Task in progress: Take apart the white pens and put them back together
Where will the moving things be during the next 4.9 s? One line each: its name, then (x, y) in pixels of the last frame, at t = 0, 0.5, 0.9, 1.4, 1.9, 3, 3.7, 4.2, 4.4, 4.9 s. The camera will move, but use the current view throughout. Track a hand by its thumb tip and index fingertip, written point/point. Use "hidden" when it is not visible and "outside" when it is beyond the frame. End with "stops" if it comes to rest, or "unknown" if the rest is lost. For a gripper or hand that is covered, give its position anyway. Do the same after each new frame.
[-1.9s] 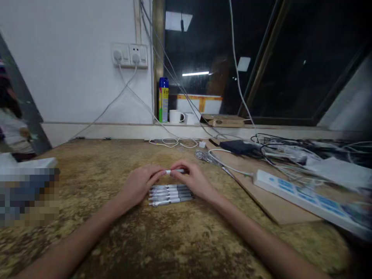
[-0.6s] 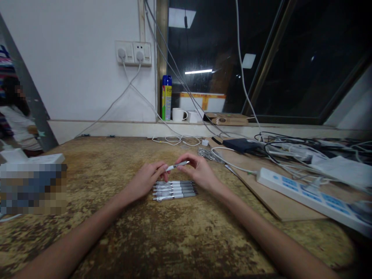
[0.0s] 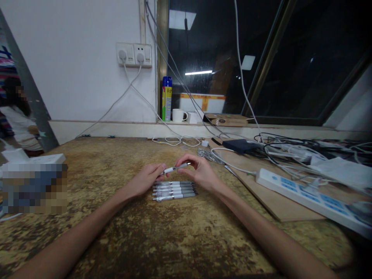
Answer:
white pen with grey grip: (168, 170) (167, 169) (166, 168) (165, 166) (166, 167) (156, 162) stops
grey pen grip section: (183, 166) (186, 159) (188, 157) (196, 154) hidden (196, 156) stops
thin black ink refill: hidden (174, 165) (175, 164) (173, 163) (174, 164) (188, 149) stops
left hand: (169, 165)/(164, 179) (169, 167)/(167, 179) (168, 168)/(177, 165) (166, 167)/(175, 163) (167, 168)/(177, 165) (159, 163)/(162, 161) stops
right hand: (178, 170)/(177, 167) (182, 163)/(180, 161) (186, 157)/(184, 156) (192, 152)/(190, 152) (180, 161)/(180, 169) (194, 151)/(194, 150) (195, 148)/(193, 151) (196, 146)/(194, 154) stops

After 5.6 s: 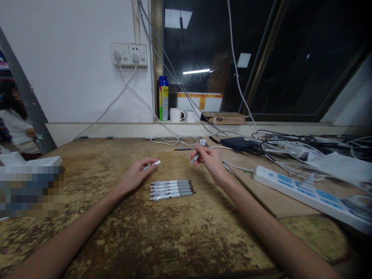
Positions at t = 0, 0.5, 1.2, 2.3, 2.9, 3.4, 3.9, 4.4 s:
white pen with grey grip: (155, 164) (158, 161) (157, 159) (160, 168) (160, 166) (159, 164) (163, 165) (165, 168)
grey pen grip section: (195, 158) (195, 159) (191, 161) (185, 163) (187, 158) (186, 156) (180, 161) (179, 164)
thin black ink refill: (185, 150) (186, 150) (182, 154) (172, 165) (172, 163) (171, 161) (170, 163) hidden
left hand: (158, 165)/(161, 163) (158, 162)/(162, 161) (157, 158)/(162, 163) (164, 169)/(167, 166) (164, 167)/(167, 164) (162, 165)/(165, 163) (165, 167)/(167, 164) (166, 170)/(169, 167)
right hand: (194, 143)/(192, 157) (196, 143)/(192, 157) (188, 149)/(188, 161) (177, 164)/(177, 169) (185, 156)/(182, 156) (186, 154)/(185, 153) (177, 163)/(175, 161) (174, 164)/(173, 165)

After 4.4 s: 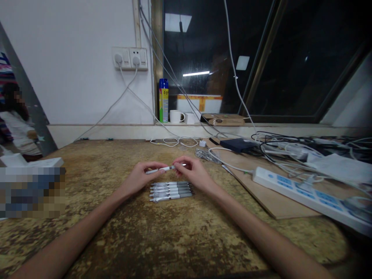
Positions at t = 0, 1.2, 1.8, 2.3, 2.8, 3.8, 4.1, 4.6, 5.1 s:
white pen with grey grip: (165, 169) (166, 169) (167, 169) (166, 169) (166, 165) (185, 160) (197, 161) stops
grey pen grip section: (179, 166) (175, 167) (175, 168) (173, 167) (176, 165) (178, 170) (191, 172) (189, 171) (187, 171)
left hand: (166, 171)/(169, 168) (167, 171)/(170, 168) (168, 171)/(171, 169) (167, 169)/(170, 169) (168, 171)/(170, 166) (160, 161)/(165, 161) (159, 160)/(163, 162) (159, 162)/(163, 163) (159, 164)/(163, 165)
right hand: (174, 165)/(173, 166) (177, 165)/(173, 164) (178, 162)/(173, 167) (176, 164)/(171, 166) (177, 160)/(172, 165) (192, 146)/(188, 148) (209, 139)/(204, 146) stops

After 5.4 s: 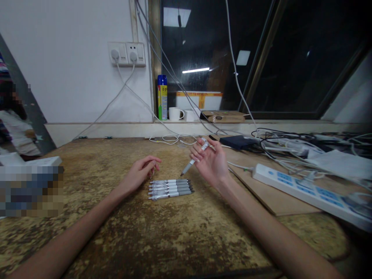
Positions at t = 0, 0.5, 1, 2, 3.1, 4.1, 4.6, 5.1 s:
white pen with grey grip: (195, 159) (194, 158) (194, 158) (195, 157) (178, 159) (170, 177) stops
grey pen grip section: (187, 169) (186, 168) (186, 168) (187, 167) hidden (182, 176) hidden hidden
left hand: (157, 162)/(162, 163) (157, 163)/(163, 163) (158, 164)/(163, 164) (157, 165)/(163, 164) (163, 165)/(165, 151) (158, 178)/(159, 179) (158, 176)/(160, 178) (155, 167)/(157, 176)
right hand: (208, 139)/(204, 142) (206, 139)/(204, 142) (206, 138)/(202, 141) (208, 137)/(204, 140) (176, 157)/(174, 156) (182, 177)/(180, 178) (181, 176)/(179, 178) (186, 160)/(188, 168)

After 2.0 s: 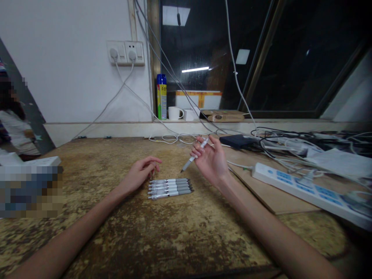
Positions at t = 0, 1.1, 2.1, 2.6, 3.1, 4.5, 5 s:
white pen with grey grip: (195, 156) (177, 158) (170, 176) (169, 178) (169, 177) (167, 175) (165, 161)
white pen with grey grip: (171, 195) (171, 195) (171, 195) (171, 195) (171, 195) (168, 191) (167, 173)
bunch of white pens: (170, 186) (170, 186) (170, 186) (170, 186) (170, 186) (168, 183) (166, 167)
grey pen grip section: (186, 166) hidden (181, 175) hidden hidden hidden hidden
left hand: (157, 164)/(163, 163) (163, 165)/(164, 151) (157, 178)/(158, 178) (157, 175)/(159, 178) (154, 167)/(156, 176) (150, 168)/(151, 162) unknown
right hand: (208, 136)/(203, 139) (175, 156)/(173, 155) (182, 176)/(179, 178) (180, 175)/(179, 177) (185, 159)/(188, 168) (183, 166)/(179, 161) (178, 153)/(175, 150)

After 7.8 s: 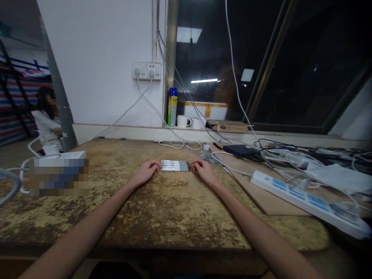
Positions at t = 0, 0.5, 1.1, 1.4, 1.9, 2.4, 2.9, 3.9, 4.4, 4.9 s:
left hand: (157, 167)/(162, 170) (157, 167)/(162, 169) (157, 167)/(163, 169) (163, 164)/(167, 166) (180, 171)/(184, 166) (181, 168)/(181, 167) (176, 169)/(174, 172) (181, 170)/(180, 174) stops
right hand: (195, 164)/(190, 165) (194, 165)/(188, 167) (188, 171)/(185, 169) (188, 172)/(186, 171) (186, 169)/(185, 169) (183, 169)/(182, 169) (189, 175)/(182, 172) (184, 171)/(183, 168) (185, 170)/(183, 172) (186, 171)/(184, 168)

